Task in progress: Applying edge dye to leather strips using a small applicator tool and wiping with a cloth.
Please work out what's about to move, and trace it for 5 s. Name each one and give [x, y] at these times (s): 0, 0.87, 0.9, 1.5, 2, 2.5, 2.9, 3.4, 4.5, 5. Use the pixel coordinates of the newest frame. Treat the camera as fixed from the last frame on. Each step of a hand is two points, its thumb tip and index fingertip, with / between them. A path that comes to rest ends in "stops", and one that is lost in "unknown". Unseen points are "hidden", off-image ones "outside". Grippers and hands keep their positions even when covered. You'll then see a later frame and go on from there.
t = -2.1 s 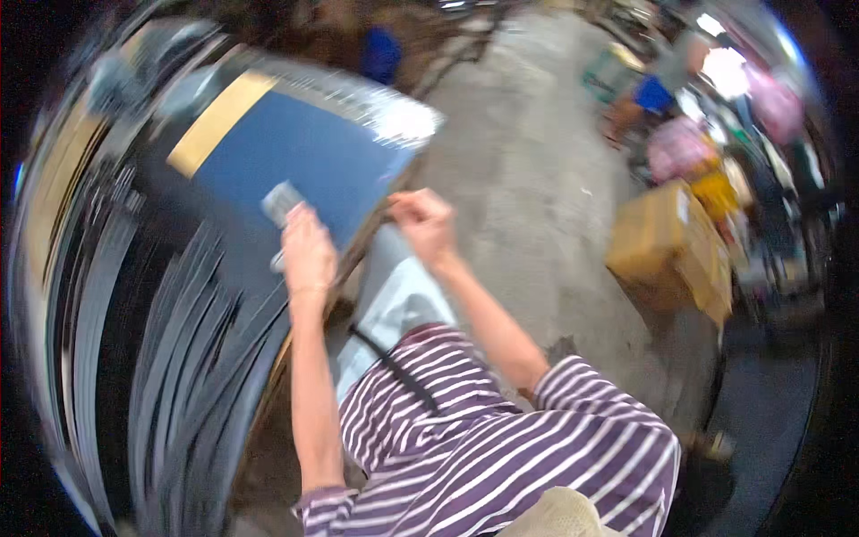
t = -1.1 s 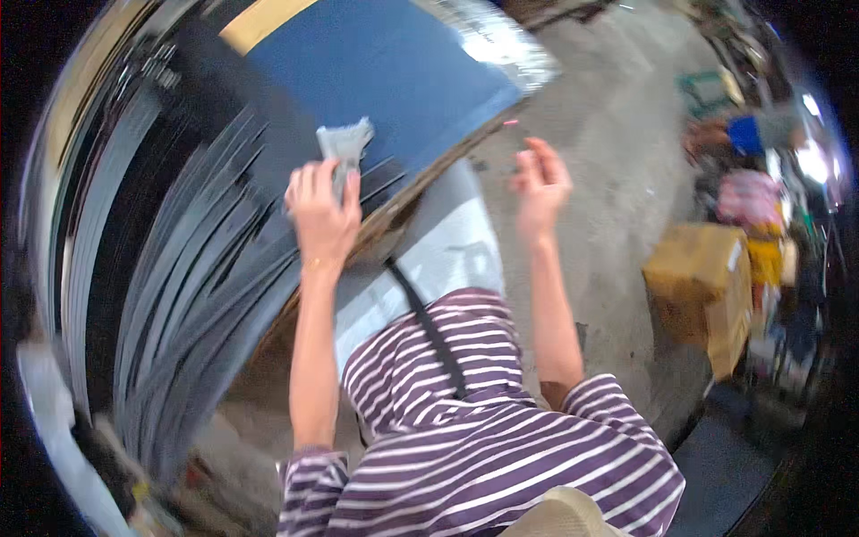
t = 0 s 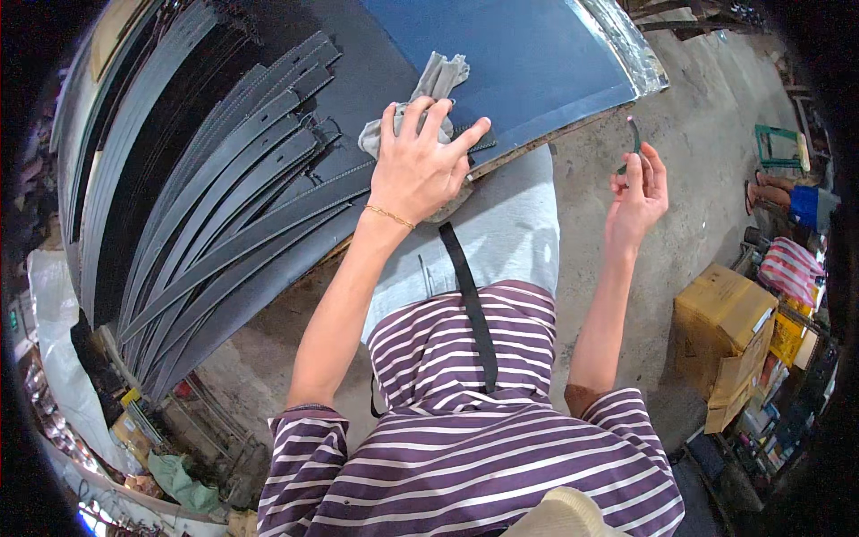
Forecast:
grey wiping cloth: [423, 105] [393, 125] [392, 126] [389, 130] [388, 130] [388, 131] [420, 123] [461, 90] [429, 97] [420, 104]
small curved green applicator stick: [635, 141] [506, 98] [505, 98] [502, 104] [506, 101] [505, 102] hidden hidden [518, 120] [516, 125]
left hand: [456, 151]/[486, 122] [465, 144]/[462, 123] [464, 142]/[463, 122] [470, 147]/[460, 122] [470, 148]/[462, 121] [471, 149]/[461, 122] [442, 128]/[439, 101] [485, 138]/[490, 119] [477, 149]/[471, 128] [477, 150]/[470, 130]
right hand: [636, 155]/[641, 143] [524, 95]/[519, 93] [523, 97]/[518, 94] [518, 100]/[514, 99] [522, 96]/[516, 94] [522, 97]/[516, 95] [546, 65]/[542, 56] [551, 60]/[552, 49] [533, 116]/[530, 109] [531, 123]/[528, 114]

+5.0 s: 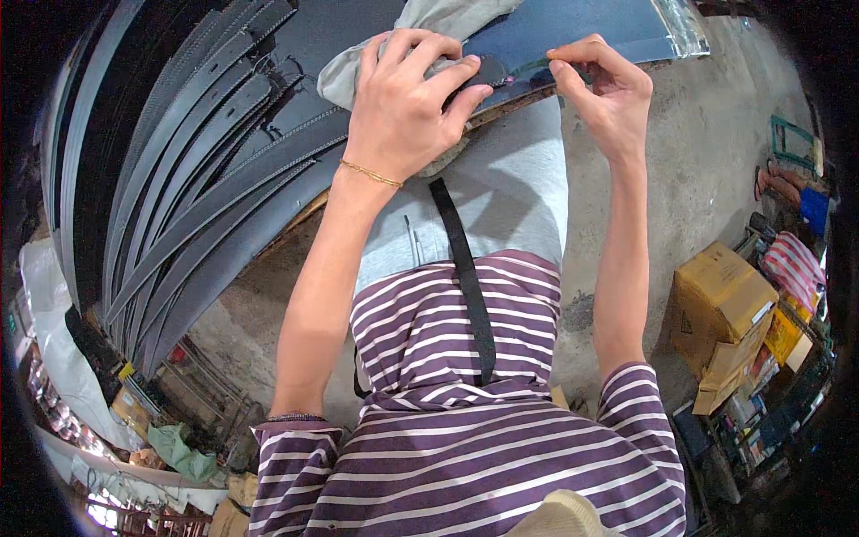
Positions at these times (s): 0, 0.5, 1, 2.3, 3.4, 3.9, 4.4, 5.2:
grey wiping cloth: [409, 34] [408, 34] [407, 35] [406, 35] [407, 35] [444, 32] [483, 53] [400, 45]
small curved green applicator stick: [533, 66] [533, 63] [526, 64] [525, 65] [529, 65] [669, 86] [674, 108] [591, 61]
right hand: [553, 65]/[549, 54] [556, 66]/[551, 55] [551, 65]/[545, 54] [552, 63]/[545, 54] [553, 65]/[547, 56] [676, 103]/[680, 86] [668, 117]/[665, 107] [592, 89]/[598, 74]

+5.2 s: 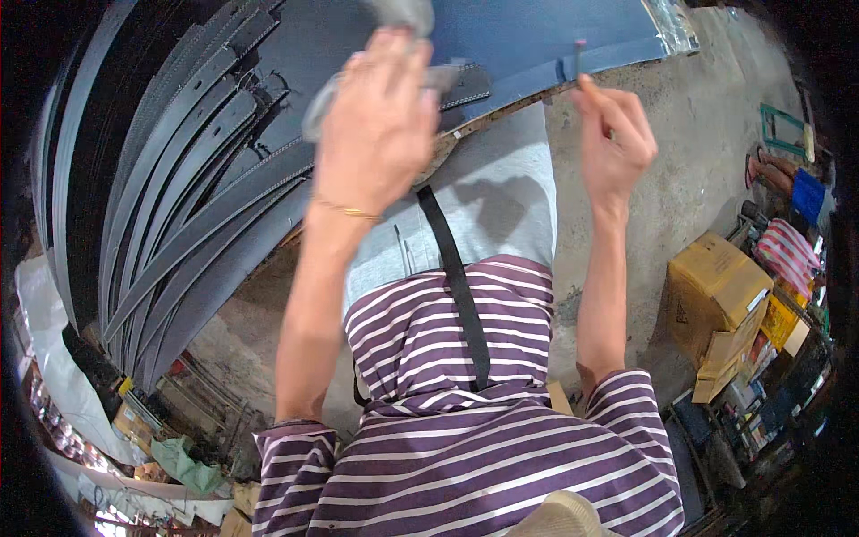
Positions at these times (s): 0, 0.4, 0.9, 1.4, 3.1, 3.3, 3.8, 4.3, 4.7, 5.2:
grey wiping cloth: [383, 54] [356, 55] [318, 59] [318, 59] [318, 59] [318, 59] [382, 55] [446, 59] [376, 45] [358, 62]
small curved green applicator stick: [578, 63] [701, 139] [672, 109] [662, 95] [519, 71] [517, 73] hidden hidden hidden hidden
black stitched leather strip: [268, 176] [268, 176] [268, 176] [294, 162] [300, 160] [300, 160] [280, 172] stops
left hand: [429, 94]/[421, 44] [527, 11]/outside [456, 131]/[494, 104] [469, 118]/[476, 83] [468, 102]/[466, 81] [468, 103]/[466, 81] [348, 36]/[327, 3] [468, 128]/[502, 97] [394, 63]/[380, 31] [463, 123]/[496, 102]
right hand: [580, 91]/[586, 76] [689, 151]/[697, 146] [662, 125]/[670, 117] [660, 116]/[667, 104] [546, 63]/[539, 57] [546, 63]/[538, 58] outside outside stops

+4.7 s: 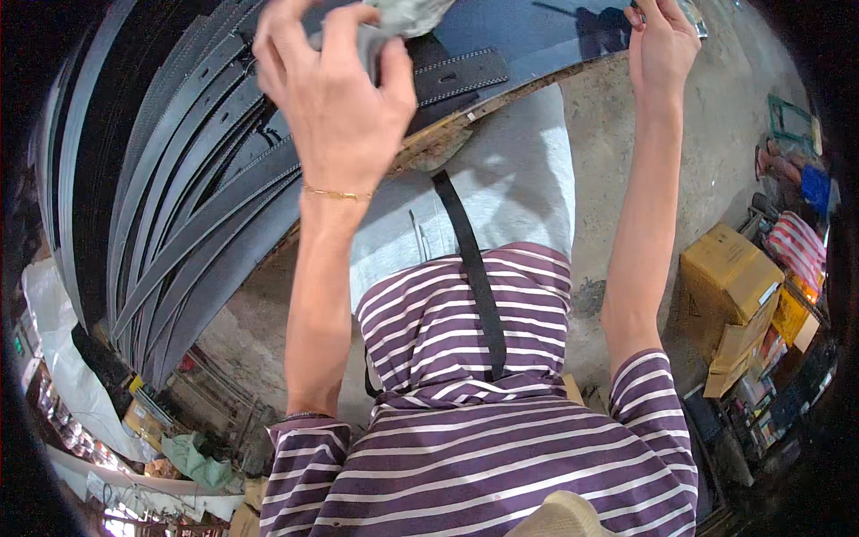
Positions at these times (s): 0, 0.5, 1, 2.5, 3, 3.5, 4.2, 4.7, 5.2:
grey wiping cloth: [383, 24] [363, 40] stops
black stitched leather strip: [282, 164] [282, 164] [287, 156] [176, 247] [155, 289] [156, 271] [160, 238] [163, 233] [168, 236]
left hand: [401, 45]/[386, 12] [473, 106]/[505, 83] [483, 100]/[504, 52] [522, 95]/[520, 76] [388, 134]/[373, 110] [351, 123]/[338, 106] [370, 44]/[357, 55] [383, 48]/[363, 58] [383, 60]/[360, 70]

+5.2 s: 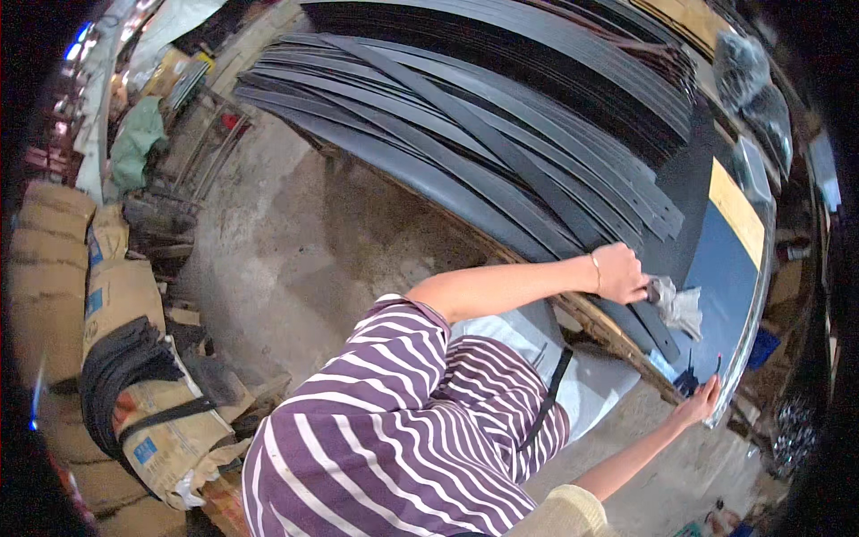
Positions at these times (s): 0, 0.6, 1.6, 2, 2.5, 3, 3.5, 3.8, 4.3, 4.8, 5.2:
grey wiping cloth: [676, 306] [676, 306] [676, 306] [676, 306] [676, 306] [674, 289] [664, 332] [660, 268] [654, 261] [657, 262] [666, 325]
small curved green applicator stick: [718, 367] [713, 364] [695, 356] [674, 353] [672, 352] [685, 353] [700, 391] [676, 359] [670, 355] [680, 358] [696, 378]
black stitched leather strip: [517, 158] [601, 240] [628, 280] [630, 284] [633, 286] [618, 272] stops
left hand: [643, 299]/[629, 284] [653, 323]/[662, 319] [662, 341]/[669, 338] [661, 337]/[666, 337] [663, 337]/[666, 336] [654, 290]/[666, 286] [649, 345]/[656, 343] [650, 264]/[664, 263] [646, 278]/[658, 267] [655, 265]/[665, 264] [650, 351]/[667, 352]
right hand: [713, 381]/[715, 377] [709, 376]/[712, 372] [696, 372]/[696, 370] [674, 366]/[677, 362] [672, 365]/[675, 361] [683, 368]/[685, 363] [698, 399]/[702, 386] [680, 376]/[684, 370] [673, 369]/[676, 363] [680, 373]/[683, 368] [696, 390]/[698, 381]

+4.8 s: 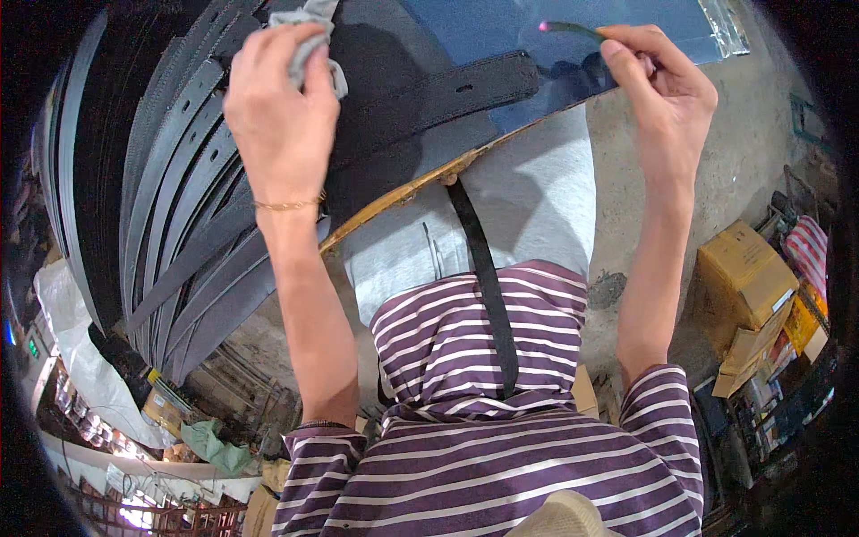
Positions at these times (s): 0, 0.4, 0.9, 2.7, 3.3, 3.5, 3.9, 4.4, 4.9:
grey wiping cloth: [306, 47] [467, 43] [354, 65] [349, 70] [350, 71] [350, 71] [350, 69] [444, 51] [429, 48]
small curved green applicator stick: [574, 28] [645, 21] [553, 19] [556, 39] [556, 39] [560, 39] [558, 41] [645, 17] hidden
left hand: [317, 46]/[318, 24] [511, 97]/[535, 63] [389, 77]/[376, 47] [391, 76]/[378, 51] unknown
right hand: [609, 48]/[603, 36] [669, 42]/[653, 20] [590, 31]/[584, 14] [591, 43]/[581, 28] [589, 44]/[579, 29] [594, 41]/[584, 28] [591, 45]/[581, 29] [653, 16]/[645, 1] unknown

